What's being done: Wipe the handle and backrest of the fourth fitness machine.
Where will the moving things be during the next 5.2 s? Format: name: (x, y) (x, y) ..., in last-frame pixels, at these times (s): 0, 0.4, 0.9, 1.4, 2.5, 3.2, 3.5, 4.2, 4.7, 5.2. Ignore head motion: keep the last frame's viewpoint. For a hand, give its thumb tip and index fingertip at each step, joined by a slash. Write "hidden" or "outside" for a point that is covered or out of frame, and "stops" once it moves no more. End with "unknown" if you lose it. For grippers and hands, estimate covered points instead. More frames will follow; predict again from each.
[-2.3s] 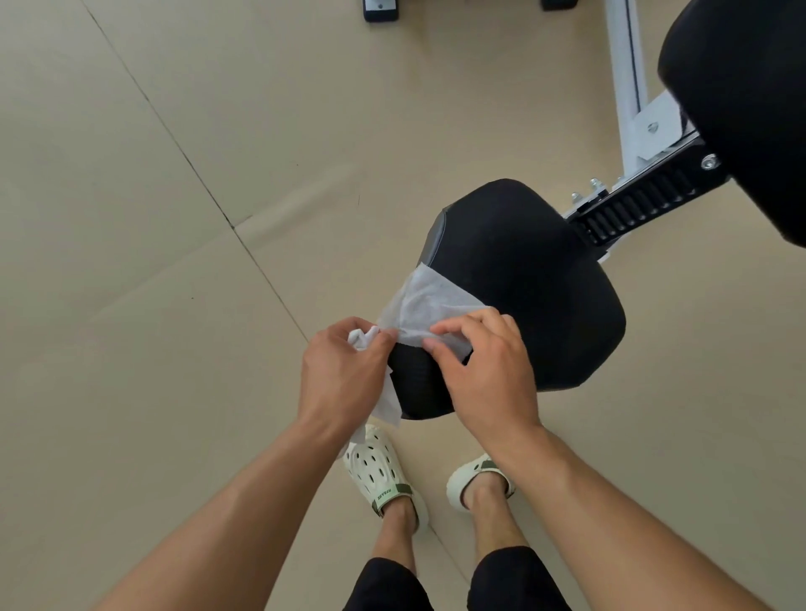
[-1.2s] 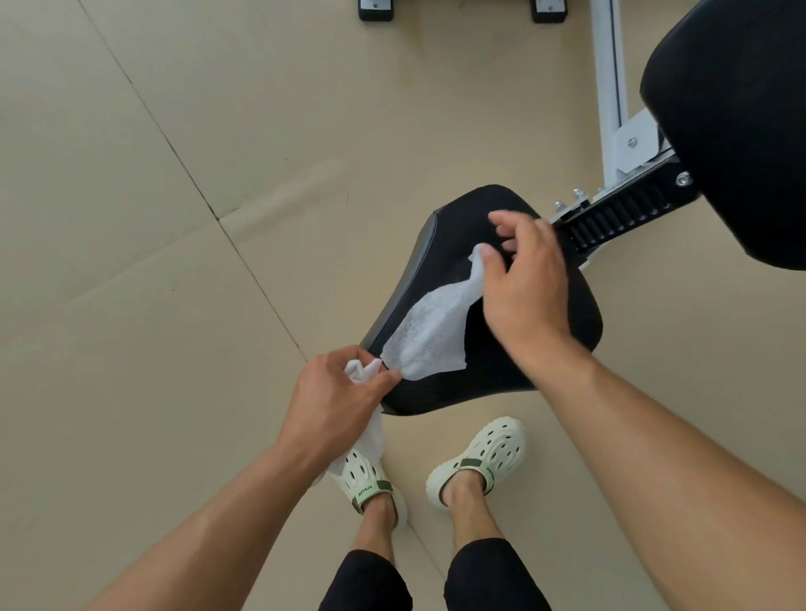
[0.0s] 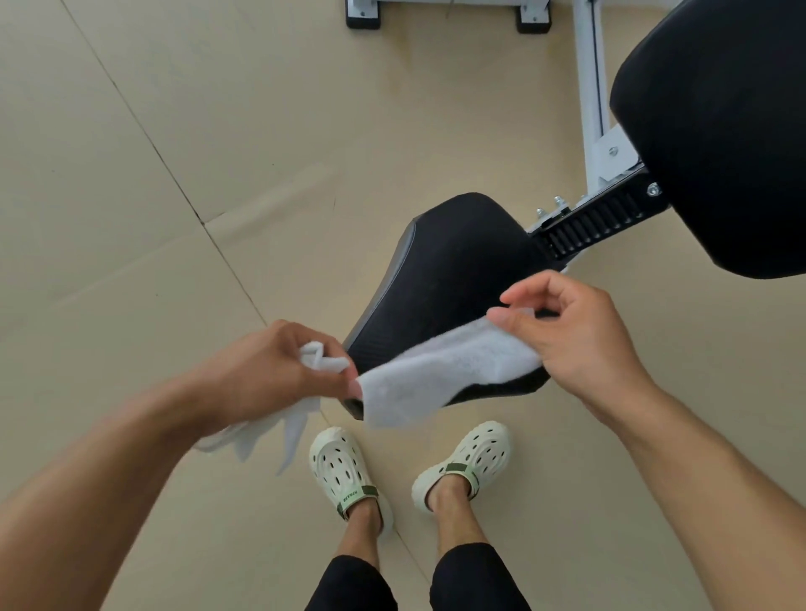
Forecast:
flat white wet wipe: (443, 369) (420, 314) (421, 322) (406, 360) (405, 358) (478, 306) (531, 354) (495, 292) (452, 307) (467, 235)
crumpled bunch of white wipes: (296, 397) (332, 344) (345, 384) (289, 375) (302, 345) (389, 305) (380, 292) stops
left hand: (365, 383)/(353, 386) (369, 328)/(355, 314) (376, 374)/(380, 358) (289, 335)/(299, 341) (329, 307)/(330, 318) (404, 281)/(396, 291) (397, 270)/(383, 281) (400, 267)/(378, 264) (397, 268)/(376, 265) (407, 264)/(376, 260)
right hand: (491, 310)/(504, 303) (478, 268)/(494, 253) (454, 318)/(458, 295) (359, 383)/(402, 323) (363, 391)/(382, 330) (454, 297)/(495, 264) (518, 337)/(563, 320) (467, 279)/(508, 248) (416, 311)/(446, 266) (437, 217)/(480, 192)

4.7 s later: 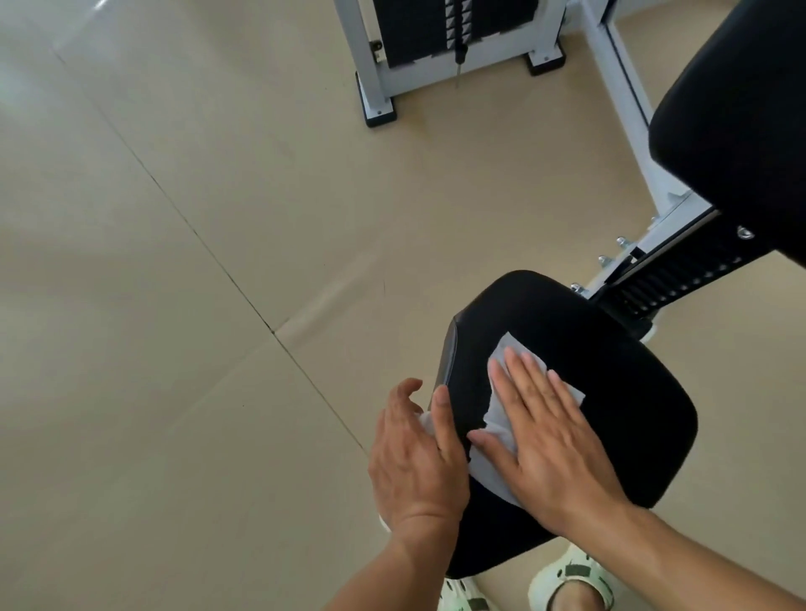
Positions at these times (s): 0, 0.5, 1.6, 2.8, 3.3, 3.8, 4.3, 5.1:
flat white wet wipe: (516, 413) (518, 320) (504, 300) (498, 441) (437, 482) (632, 435) (641, 453) (610, 349)
crumpled bunch of white wipes: (427, 423) (426, 423) (422, 423) (432, 544) (326, 484) (466, 444) (475, 439) (472, 434)
left hand: (440, 396)/(421, 381) (447, 399)/(420, 376) (440, 388)/(408, 378) (401, 468)/(415, 517) (342, 450)/(319, 458) (491, 419)/(463, 407) (490, 414)/(477, 427) (486, 408)/(472, 420)
right hand: (475, 427)/(500, 362) (478, 311)/(521, 267) (483, 282)/(517, 269) (455, 451)/(489, 382) (406, 529)/(415, 450) (614, 422)/(665, 394) (614, 453)/(658, 406) (601, 341)/(644, 319)

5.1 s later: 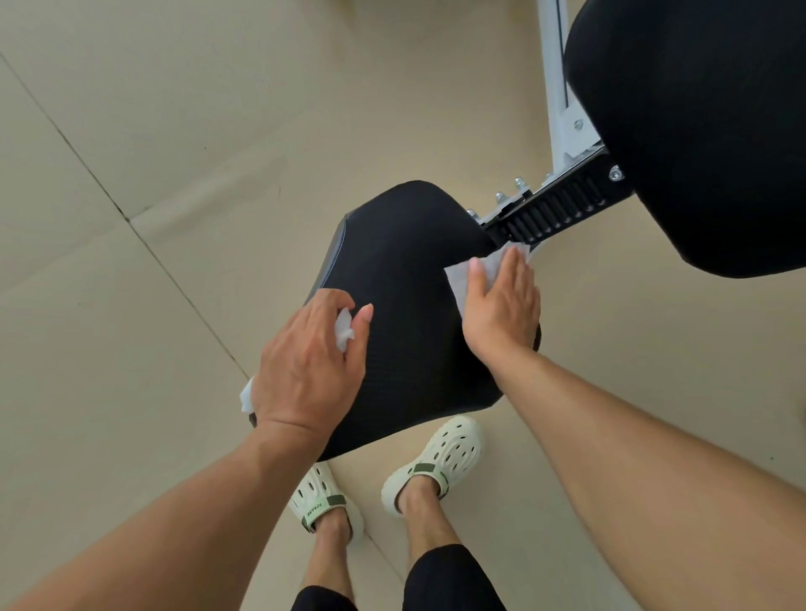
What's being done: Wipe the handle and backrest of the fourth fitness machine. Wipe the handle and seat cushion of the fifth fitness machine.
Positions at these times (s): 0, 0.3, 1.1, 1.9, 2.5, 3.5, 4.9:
flat white wet wipe: (487, 275) (486, 334) (344, 246) (482, 419) hidden hidden hidden
crumpled bunch of white wipes: (343, 330) (330, 325) (136, 419) (197, 477) hidden hidden hidden
left hand: (361, 305)/(345, 316) (350, 301)/(336, 302) (154, 381)/(151, 385) (225, 428)/(227, 434) unknown
right hand: (482, 265)/(521, 252) (472, 327)/(515, 301) (313, 253)/(336, 230) (512, 401)/(504, 409) unknown

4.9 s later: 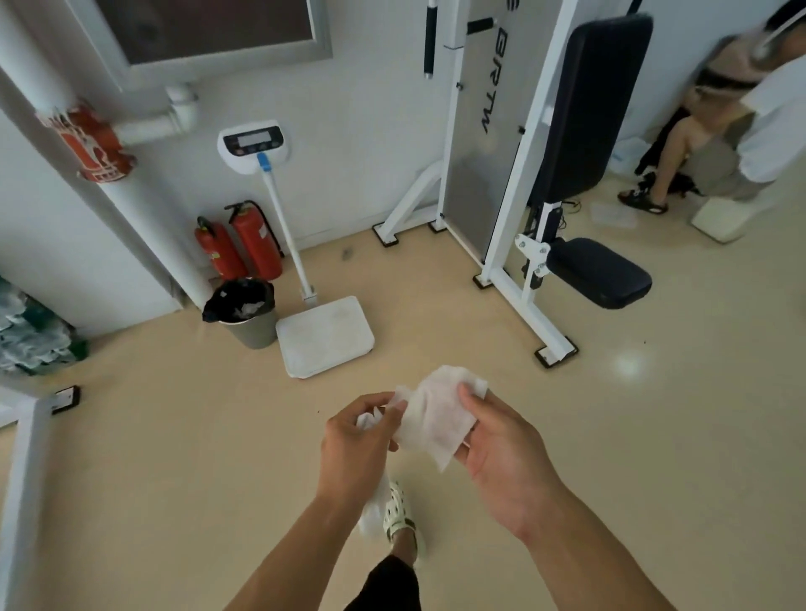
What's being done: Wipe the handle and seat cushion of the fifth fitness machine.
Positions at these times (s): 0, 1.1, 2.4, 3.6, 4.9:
flat white wet wipe: (438, 411) (476, 66) (431, 48) (435, 25) (439, 19)
crumpled bunch of white wipes: (369, 428) (429, 95) hidden hidden hidden
left hand: (400, 400)/(401, 396) (439, 81)/(437, 81) outside stops
right hand: (463, 390)/(442, 382) (484, 50)/(477, 54) (423, 41)/(426, 46) (436, 20)/(437, 17) (433, 11)/(435, 9)

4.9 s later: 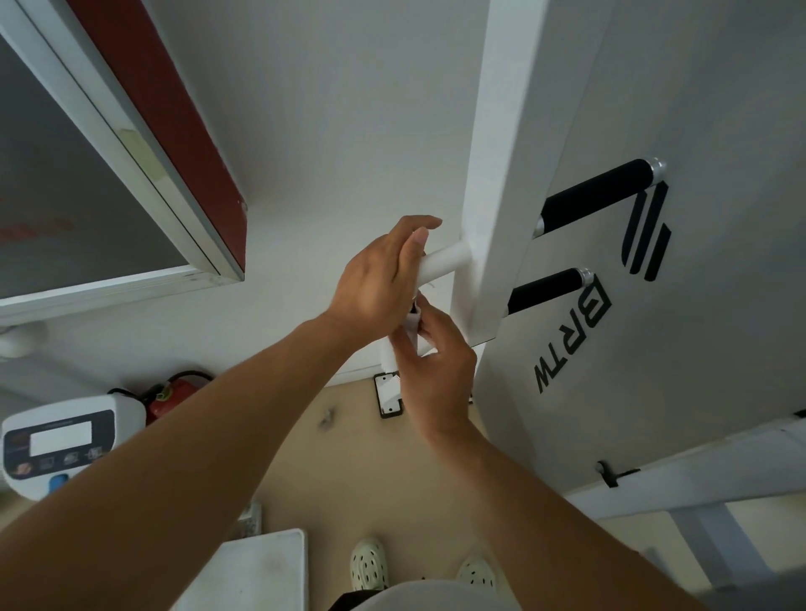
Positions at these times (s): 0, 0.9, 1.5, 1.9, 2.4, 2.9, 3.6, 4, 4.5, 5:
flat white wet wipe: (413, 330) (417, 386) (573, 171) (563, 180) (577, 168) (574, 176) (552, 202) (571, 196) (599, 205) (572, 256)
crumpled bunch of white wipes: hidden hidden (455, 159) (448, 164) (434, 192) (461, 173) (465, 170) (463, 169) (462, 174) (462, 177)
left hand: (414, 229)/(433, 225) (416, 225)/(426, 214) (505, 110)/(468, 110) (492, 124)/(460, 117) (498, 170)/(434, 127) (535, 143)/(466, 118) (538, 140)/(476, 121) (536, 140)/(476, 124) (531, 142)/(473, 127) (534, 146)/(476, 131)
right hand: (393, 320)/(412, 294) (420, 376)/(422, 358) (538, 211)/(527, 191) (555, 195)/(542, 176) (586, 175)/(572, 157) (574, 196)/(572, 162) (562, 209)/(549, 178) (595, 190)/(579, 167) (607, 232)/(605, 194) (549, 293)/(558, 254)

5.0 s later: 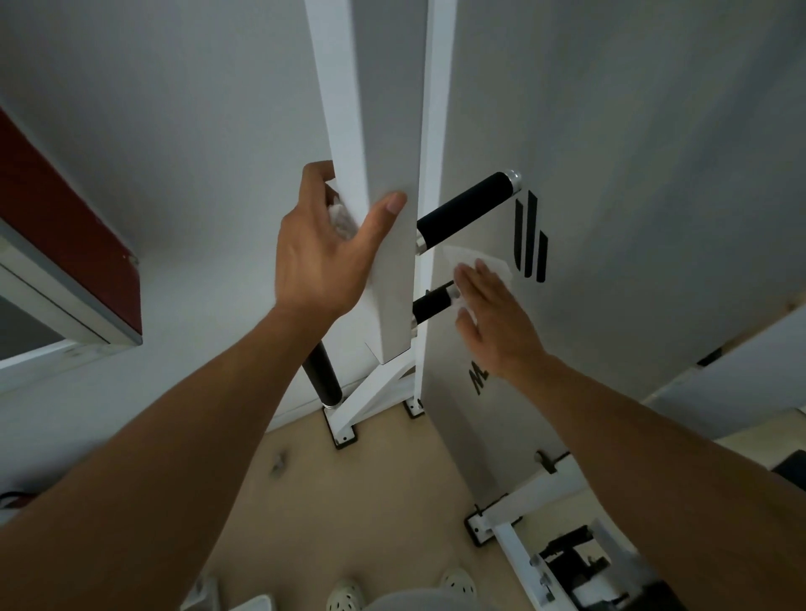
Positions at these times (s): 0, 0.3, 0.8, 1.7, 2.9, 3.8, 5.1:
flat white wet wipe: (474, 268) (443, 282) (466, 268) (464, 355) outside outside outside
crumpled bunch of white wipes: (340, 218) (338, 218) (339, 216) (303, 289) outside outside outside
left hand: (398, 185)/(349, 170) (393, 183)/(346, 172) (391, 180)/(342, 173) (334, 249)/(310, 252) outside outside outside
right hand: (459, 307)/(462, 267) (441, 319)/(427, 285) (466, 298)/(449, 276) (477, 346)/(478, 336) outside outside outside

